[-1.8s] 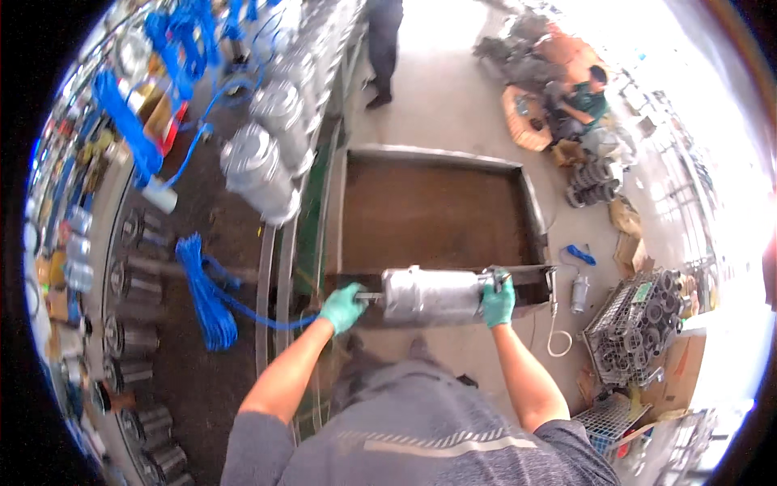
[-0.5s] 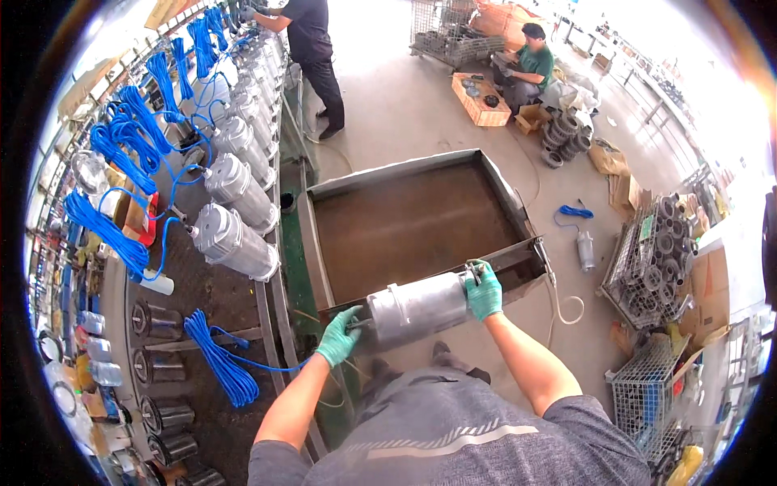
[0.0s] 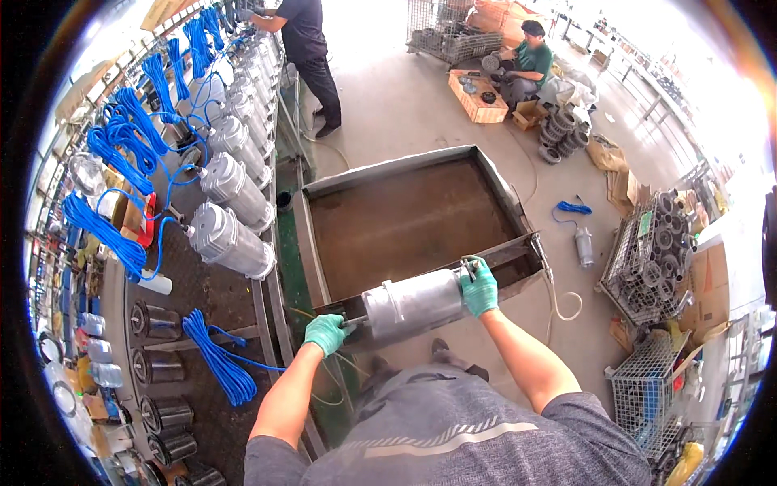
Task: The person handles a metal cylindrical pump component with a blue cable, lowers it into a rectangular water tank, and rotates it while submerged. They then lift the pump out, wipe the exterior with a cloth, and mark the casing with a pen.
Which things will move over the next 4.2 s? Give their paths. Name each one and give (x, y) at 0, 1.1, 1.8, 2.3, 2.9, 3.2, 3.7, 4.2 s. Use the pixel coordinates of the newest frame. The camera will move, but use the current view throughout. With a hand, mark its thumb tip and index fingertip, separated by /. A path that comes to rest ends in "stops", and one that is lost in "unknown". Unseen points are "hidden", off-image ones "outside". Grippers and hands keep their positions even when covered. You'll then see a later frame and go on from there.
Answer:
silver cylindrical pump with blue cable: (414, 305) (429, 301) (452, 296) (452, 296) (416, 303) stops
metal air gun with hose: (540, 255) (540, 255) (528, 250) (427, 317) (338, 371) stops
left hand: (353, 328)/(341, 327) (352, 330)/(345, 315) (321, 344)/(301, 332) (410, 312)/(396, 290) (311, 327)/(321, 333) (327, 319)/(335, 325) (333, 321)/(340, 328) (334, 320)/(340, 327)
right hand: (464, 270)/(466, 261) (463, 271)/(465, 262) (533, 263)/(533, 266) (439, 344)/(439, 332) (472, 294)/(481, 260) (463, 276)/(464, 271) (469, 278)/(463, 271) (472, 278)/(464, 271)

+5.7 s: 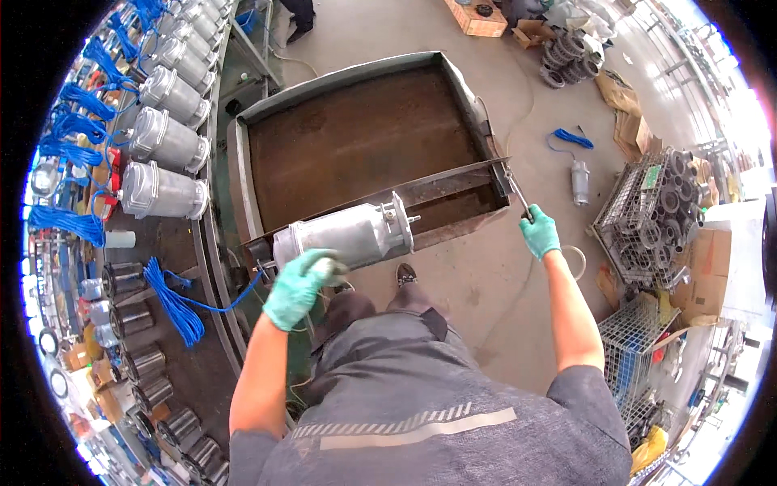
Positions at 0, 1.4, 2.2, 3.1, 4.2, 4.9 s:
silver cylindrical pump with blue cable: (344, 238) (325, 207) (355, 171) (344, 177) stops
small metal test fitting: (263, 265) (231, 228) (291, 196) stops
left hand: (330, 264)/(339, 260) (198, 245)/(192, 256) (275, 211)/(277, 208) (271, 213)/(269, 213) (270, 215)/(268, 219) (267, 212)/(264, 218)
right hand: (525, 219)/(528, 218) (410, 162)/(403, 164) (387, 138)/(384, 140) (405, 153)/(397, 152) (367, 113)/(372, 108) unknown

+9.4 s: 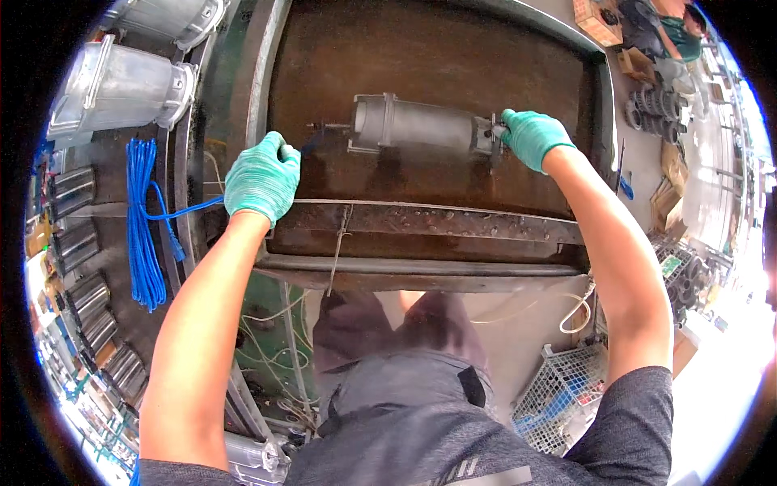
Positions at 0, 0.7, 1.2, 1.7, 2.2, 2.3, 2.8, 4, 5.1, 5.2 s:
silver cylindrical pump with blue cable: (421, 128) (412, 125) (408, 121) (406, 122) (409, 125) (410, 124) (411, 126) (446, 125) (399, 322) (401, 319)
small metal test fitting: (331, 126) (325, 115) (321, 108) (319, 105) (321, 106) (323, 107) (324, 111) hidden (215, 332) (218, 328)
left hand: (286, 147)/(278, 151) (285, 146)/(278, 152) (287, 145)/(279, 151) (285, 146)/(278, 150) (284, 144)/(278, 152) (284, 145)/(278, 152) (284, 144)/(278, 151) (299, 136)/(281, 150) (95, 301)/(109, 298) (100, 302)/(114, 298)
right hand: (501, 129)/(511, 125) (490, 109)/(503, 110) unknown

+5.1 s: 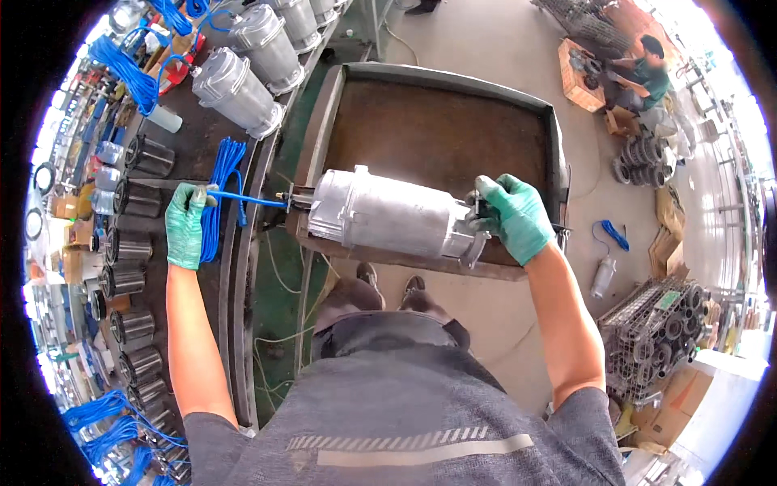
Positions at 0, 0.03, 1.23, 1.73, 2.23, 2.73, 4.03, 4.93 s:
silver cylindrical pump with blue cable: (391, 215) (392, 216) (402, 234) stops
small metal test fitting: (297, 198) (299, 199) (315, 226) stops
left hand: (201, 188)/(206, 197) (204, 191)/(209, 199) (302, 252)/(302, 246) (318, 210)/(322, 223) (316, 230)/(322, 213) (322, 214)/(320, 216) (319, 211)/(321, 215) (310, 209)/(306, 228)
right hand: (481, 178)/(485, 195) (481, 181)/(485, 198) (470, 207)/(483, 217) (468, 234)/(484, 227) (489, 230)/(481, 224) (484, 224)/(481, 223) (487, 234)/(477, 232) (479, 215)/(490, 213)

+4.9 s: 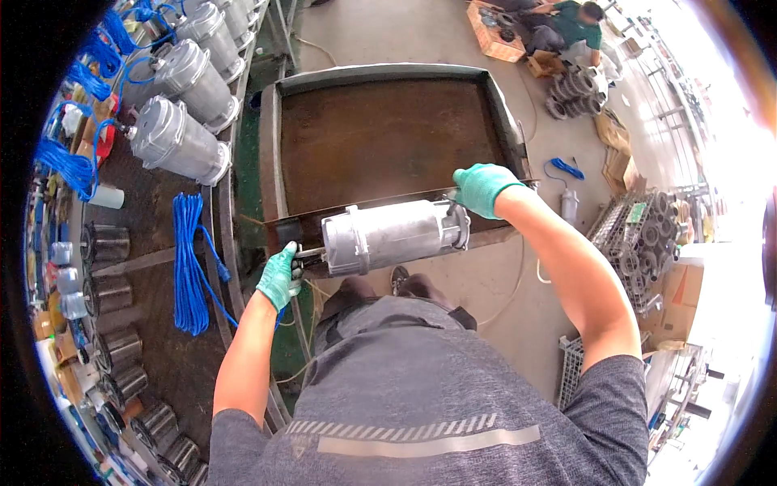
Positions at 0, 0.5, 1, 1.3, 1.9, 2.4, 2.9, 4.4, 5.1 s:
small metal test fitting: (308, 253) (292, 227) stops
left hand: (291, 239)/(294, 260) (271, 231)/(282, 250) (279, 258)/(290, 276) (282, 271)/(294, 289) (281, 277)/(293, 294) (299, 289)/(307, 306) (284, 339)/(279, 348) (501, 245)/(479, 259) (364, 212)/(367, 245)
right hand: (463, 195)/(470, 190) (465, 200)/(466, 189) (466, 200)/(474, 197) (466, 199)/(461, 190) (548, 195)/(549, 192) (537, 219)/(535, 222) (546, 225)/(542, 224) (543, 291)/(533, 268) (497, 249)/(501, 239)

